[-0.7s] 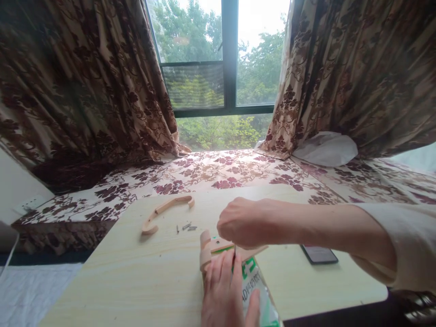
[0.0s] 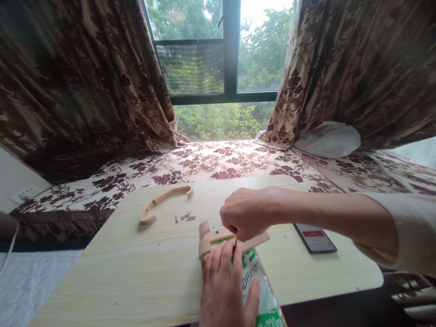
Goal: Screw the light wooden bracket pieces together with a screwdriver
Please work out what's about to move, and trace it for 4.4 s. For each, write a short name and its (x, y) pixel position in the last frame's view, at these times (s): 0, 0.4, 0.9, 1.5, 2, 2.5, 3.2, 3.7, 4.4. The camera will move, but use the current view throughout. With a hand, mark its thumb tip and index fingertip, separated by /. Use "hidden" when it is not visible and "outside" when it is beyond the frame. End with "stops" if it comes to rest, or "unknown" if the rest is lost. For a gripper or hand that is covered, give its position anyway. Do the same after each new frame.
black-handled screwdriver: (236, 237) (235, 236) (237, 229) (236, 232) (235, 234) (233, 235) (233, 242) (233, 246) (233, 229)
right hand: (241, 237)/(237, 234) (241, 227)/(235, 231) (244, 231)/(233, 230) (242, 233)/(237, 236) (239, 241)/(234, 244) (235, 226)/(235, 232) (236, 228)/(234, 228) (231, 231)/(229, 229) (237, 222)/(234, 227)

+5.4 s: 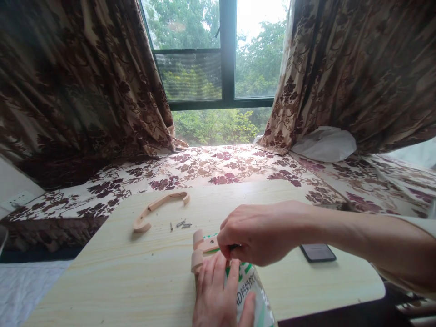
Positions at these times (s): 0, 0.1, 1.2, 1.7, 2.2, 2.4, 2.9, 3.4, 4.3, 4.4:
black-handled screwdriver: (230, 251) (230, 256) (228, 227) (224, 233) (230, 229) (228, 232) stops
right hand: (237, 253)/(236, 264) (239, 255)/(235, 263) (217, 222)/(228, 223) (212, 236)/(227, 229) (233, 236)/(232, 230) (234, 238)/(229, 235) (226, 236)/(225, 232) (220, 235)/(221, 231) (226, 232)/(225, 234) (223, 233)/(227, 232)

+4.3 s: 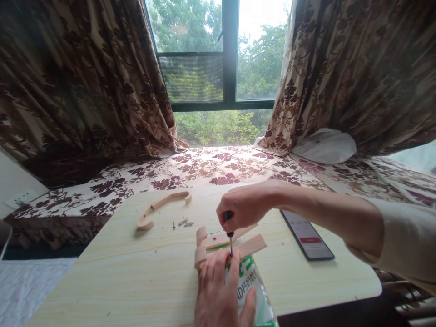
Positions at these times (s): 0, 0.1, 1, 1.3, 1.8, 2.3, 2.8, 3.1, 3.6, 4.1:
right hand: (228, 229)/(227, 231) (226, 229)/(229, 229) (226, 229)/(228, 229) (226, 225)/(230, 229) (227, 231)/(232, 228) (231, 229)/(232, 223) (231, 229)/(229, 229) (227, 226)/(230, 225) stops

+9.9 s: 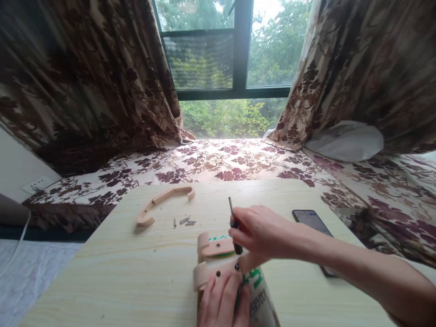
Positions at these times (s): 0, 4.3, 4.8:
black-handled screwdriver: (234, 227) hidden (245, 255)

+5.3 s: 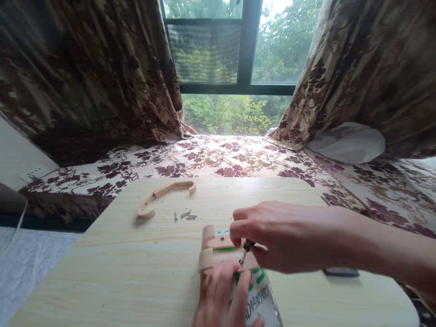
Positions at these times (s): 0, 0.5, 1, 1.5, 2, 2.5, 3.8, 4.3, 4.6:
black-handled screwdriver: (247, 247) (247, 251) (251, 253) (250, 241) (251, 246) (253, 244) (239, 258) (244, 261) (247, 250)
small metal screw: (241, 263) hidden hidden hidden hidden hidden (243, 285) (243, 288) (241, 282)
left hand: (252, 312)/(245, 277) (249, 300)/(248, 264) (255, 303)/(246, 260) (261, 308)/(248, 262) (268, 312)/(247, 266) (252, 298)/(245, 262) (251, 299)/(247, 265) (250, 300)/(246, 268) (251, 305)/(248, 274)
right hand: (260, 250)/(244, 256) (256, 255)/(234, 254) (261, 261)/(242, 256) (257, 252)/(246, 239) (263, 253)/(244, 240) (263, 254)/(243, 241) (247, 258)/(233, 262) (252, 263)/(237, 269) (260, 253)/(240, 248)

